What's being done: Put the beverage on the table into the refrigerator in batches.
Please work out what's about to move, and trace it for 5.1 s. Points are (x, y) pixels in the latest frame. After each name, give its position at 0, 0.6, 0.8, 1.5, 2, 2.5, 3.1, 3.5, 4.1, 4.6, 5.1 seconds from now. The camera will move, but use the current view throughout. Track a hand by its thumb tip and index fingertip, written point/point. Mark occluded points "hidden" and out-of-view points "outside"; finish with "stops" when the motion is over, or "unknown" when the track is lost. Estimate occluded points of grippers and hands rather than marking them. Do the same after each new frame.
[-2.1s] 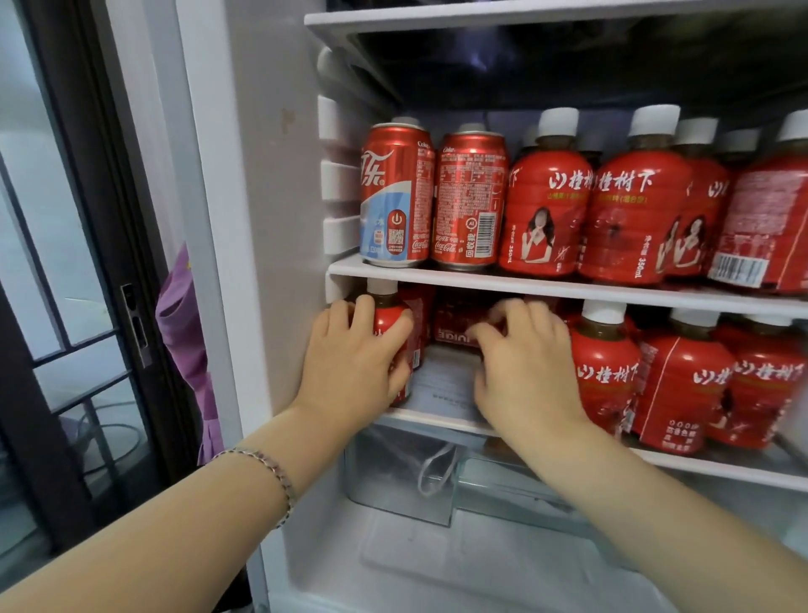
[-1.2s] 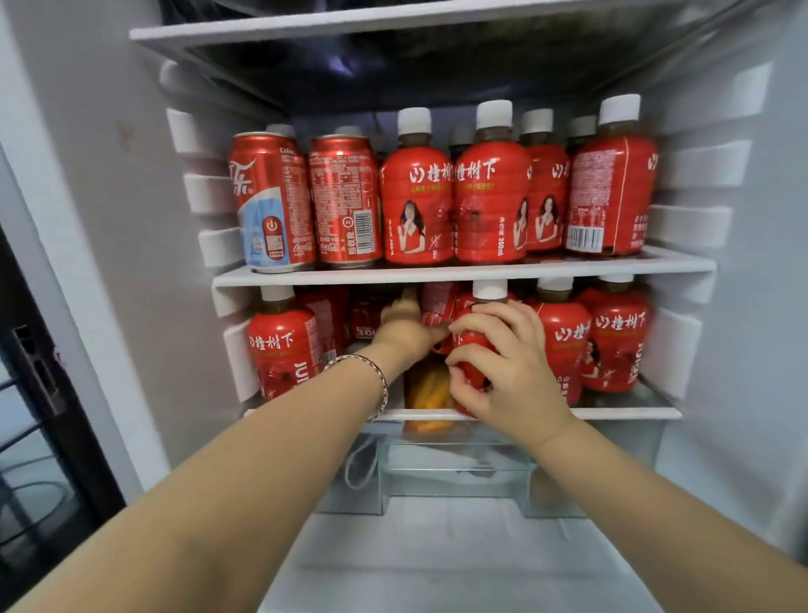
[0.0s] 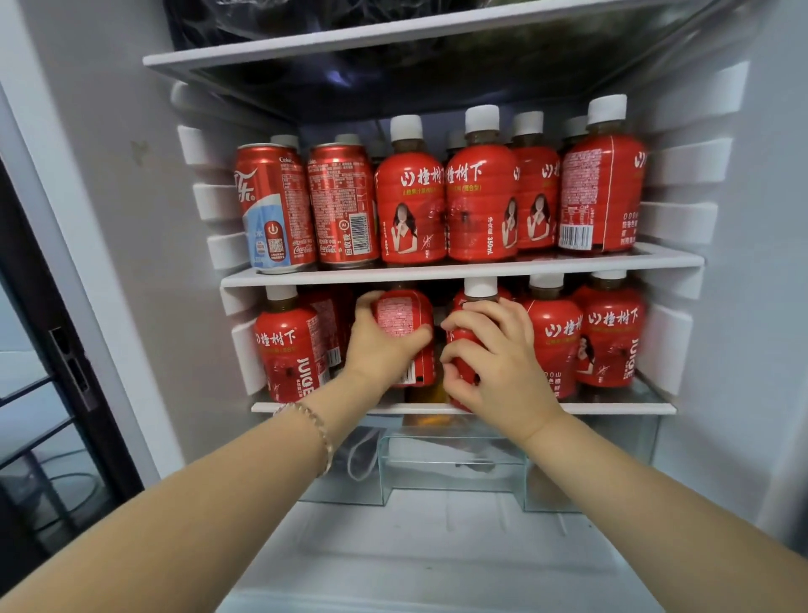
red juice bottle with white cap: (404, 334) (382, 345) (386, 344) (349, 385) (288, 360) (286, 362) (281, 364) (274, 363) (270, 358) (296, 363) (383, 338)
red juice bottle with white cap: (376, 315) (376, 315) (376, 315) (376, 315) (379, 317) (368, 337) (364, 338) (369, 337) (358, 340) (357, 319) (352, 296)
left hand: (430, 323)/(387, 289) (414, 338)/(350, 302) (423, 335)/(359, 303) (385, 378)/(345, 338) (341, 376)/(298, 312) (336, 373)/(292, 314) (323, 357)/(273, 317) (315, 359)/(262, 315) (310, 356)/(257, 316) (341, 372)/(289, 318) (411, 358)/(376, 293)
right hand: (448, 357)/(450, 362) (444, 356)/(445, 356) (445, 354)/(446, 356) (451, 358)/(449, 357) (395, 321)/(416, 287) (371, 354)/(385, 316) (330, 319)/(391, 289) (341, 308)/(394, 290) (321, 320)/(373, 289) (380, 360)/(371, 348) (470, 354)/(464, 323)

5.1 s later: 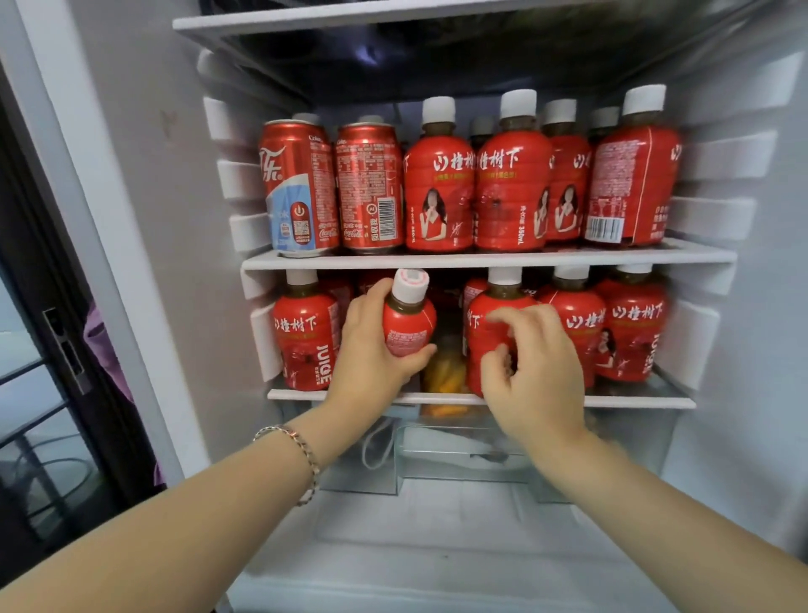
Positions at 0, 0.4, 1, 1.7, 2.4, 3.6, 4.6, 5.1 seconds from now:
red juice bottle with white cap: (407, 326) (400, 325) (389, 332) (392, 334) (410, 325) (376, 311) hidden hidden
red juice bottle with white cap: (501, 331) (490, 329) (486, 325) (496, 330) (503, 334) (497, 329) (369, 316) (357, 292)
red juice bottle with white cap: (473, 297) (473, 297) (473, 297) (473, 297) (473, 297) (473, 297) (476, 304) (417, 333)
left hand: (434, 348)/(399, 280) (431, 346)/(397, 282) (425, 342)/(379, 292) (421, 355)/(392, 282) (395, 321)/(395, 283) (323, 274)/(334, 254) (389, 366)/(396, 341) (413, 334)/(392, 288)
right hand: (498, 344)/(492, 313) (452, 347)/(512, 288) (455, 348)/(506, 297) (412, 337)/(450, 282) (420, 278)/(439, 279) (467, 341)/(508, 290) (446, 318)/(497, 265) (381, 351)/(436, 292)

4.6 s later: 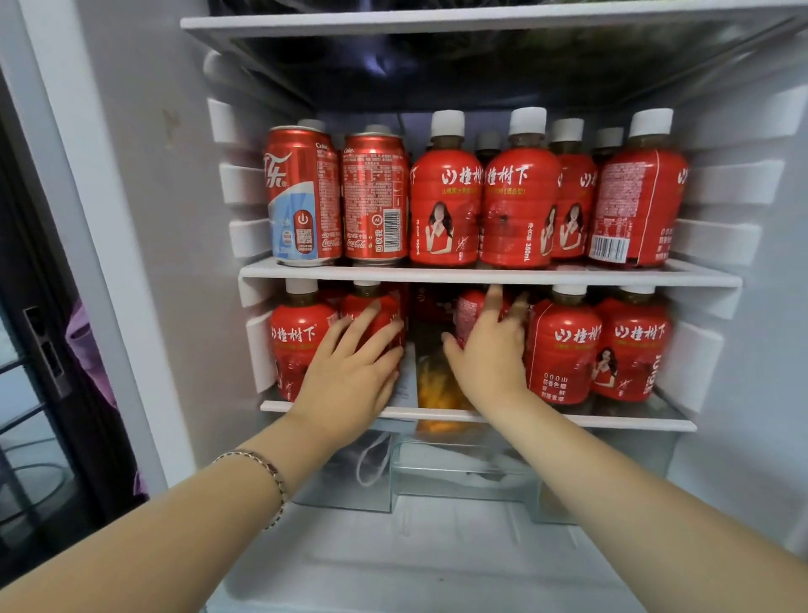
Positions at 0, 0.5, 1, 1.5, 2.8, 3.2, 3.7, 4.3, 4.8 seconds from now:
red juice bottle with white cap: (370, 329) (366, 305) stops
red juice bottle with white cap: (477, 319) (418, 348) (422, 348) (402, 356) stops
red juice bottle with white cap: hidden (503, 322) (503, 322) (503, 322) (469, 339) (522, 476) (515, 524) stops
left hand: (387, 380)/(395, 354) (416, 348)/(394, 300) (453, 349)/(401, 289) (429, 349)/(390, 293) (423, 348)/(391, 301) (422, 347)/(390, 300) (424, 346)/(385, 295) (423, 353)/(387, 303) (425, 351)/(389, 303)
right hand: (446, 332)/(499, 280) (381, 365)/(438, 305) (405, 422)/(421, 362) (439, 415)/(417, 375) (460, 334)/(464, 292) (483, 387)/(487, 365) (469, 402)/(473, 386) (437, 339)/(455, 300) (425, 333)/(458, 286)

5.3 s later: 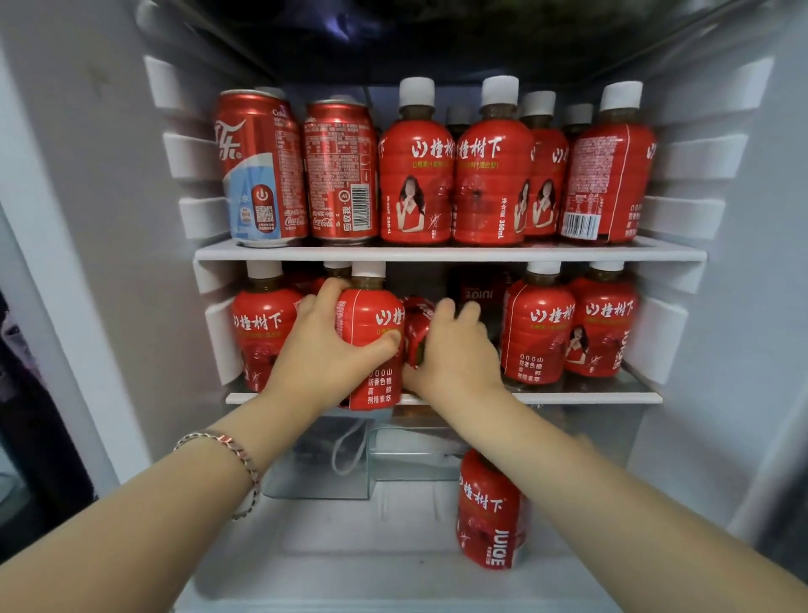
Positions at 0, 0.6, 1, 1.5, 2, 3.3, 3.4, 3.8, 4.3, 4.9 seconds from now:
red juice bottle with white cap: (537, 327) (537, 327) (537, 327) (537, 327) (537, 327) (537, 327) (537, 327) (527, 315) (416, 300) (413, 297)
red juice bottle with white cap: (370, 337) (373, 334) (398, 320) (342, 325) stops
red juice bottle with white cap: (423, 329) (453, 346) (475, 331) (464, 331) (432, 319) (409, 293) (409, 290) (409, 290) hidden hidden
left hand: (400, 333)/(363, 287) (408, 324)/(351, 276) (430, 311)/(374, 264) (367, 347)/(367, 319) (374, 336)/(369, 323) stops
right hand: (399, 369)/(436, 306) (423, 353)/(462, 335) (450, 326)/(482, 315) (442, 319)/(465, 319) (400, 336)/(463, 301) (410, 329)/(404, 325) (429, 324)/(409, 320) (491, 315)/(565, 277) (394, 306)/(429, 288) (424, 316)/(424, 313)

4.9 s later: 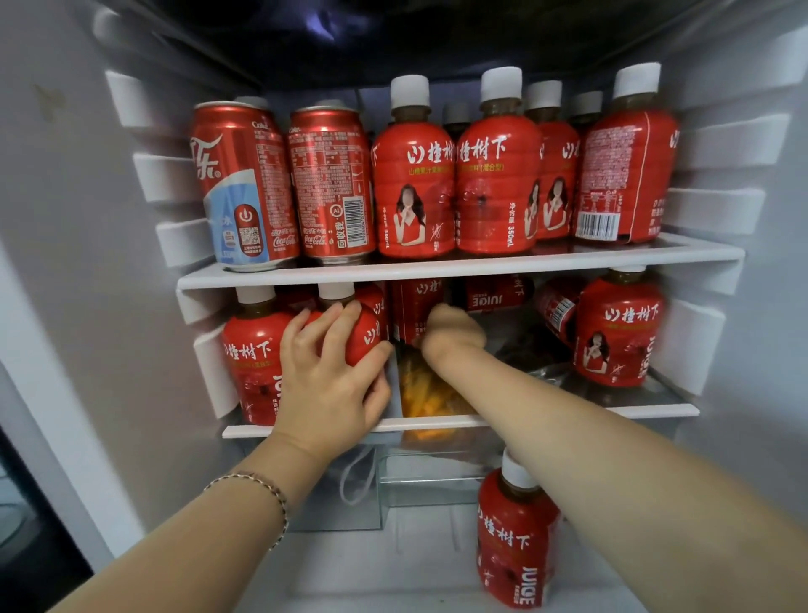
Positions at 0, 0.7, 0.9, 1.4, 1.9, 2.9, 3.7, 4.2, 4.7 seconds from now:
red juice bottle with white cap: (617, 329) (598, 327) (561, 334) (416, 324) (410, 325) (410, 325) (410, 325) hidden hidden
red juice bottle with white cap: (516, 533) (516, 533) (516, 533) (516, 533) (518, 534) (420, 357) (440, 354) (417, 353) (423, 349)
left hand: (378, 358)/(376, 342) (381, 365)/(374, 349) (382, 364)/(372, 352) (382, 365)/(374, 352) (382, 365)/(372, 353) (374, 365)/(363, 322) (375, 368)/(363, 322) (369, 349)/(362, 320) (439, 350)/(423, 301)
right hand: (431, 328)/(432, 325) (561, 321)/(645, 292) (522, 330)/(594, 295) (390, 330)/(437, 299) (475, 477)/(511, 418) (396, 315)/(424, 290) (443, 274)/(465, 285) (385, 375)/(437, 278) (488, 344)/(487, 309)

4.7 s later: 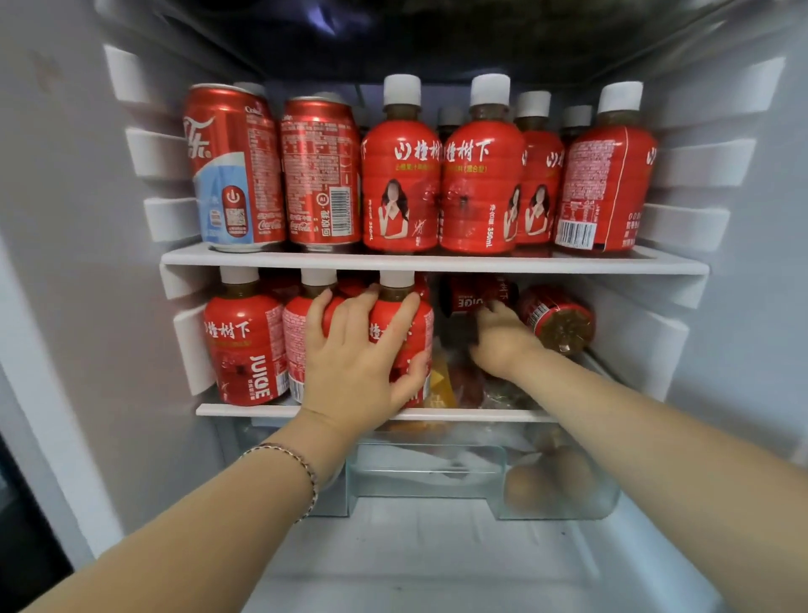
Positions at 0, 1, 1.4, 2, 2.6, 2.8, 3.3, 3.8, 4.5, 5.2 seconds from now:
red juice bottle with white cap: (477, 294) (488, 296) (501, 344) (486, 308) (467, 307) (450, 301) (452, 299) (452, 299) hidden hidden
red juice bottle with white cap: (557, 319) (557, 319) (557, 319) (557, 319) (557, 319) (557, 319) (548, 307) (500, 342) (455, 312) (458, 305)
right hand: (468, 342)/(470, 309) (451, 302)/(470, 285) (451, 335)/(463, 329) (446, 300)/(509, 282) (443, 310)/(488, 301) (451, 323)/(457, 313) (510, 318)/(541, 291) (455, 330)/(499, 304) (429, 331)/(459, 307) (444, 363)/(441, 375)

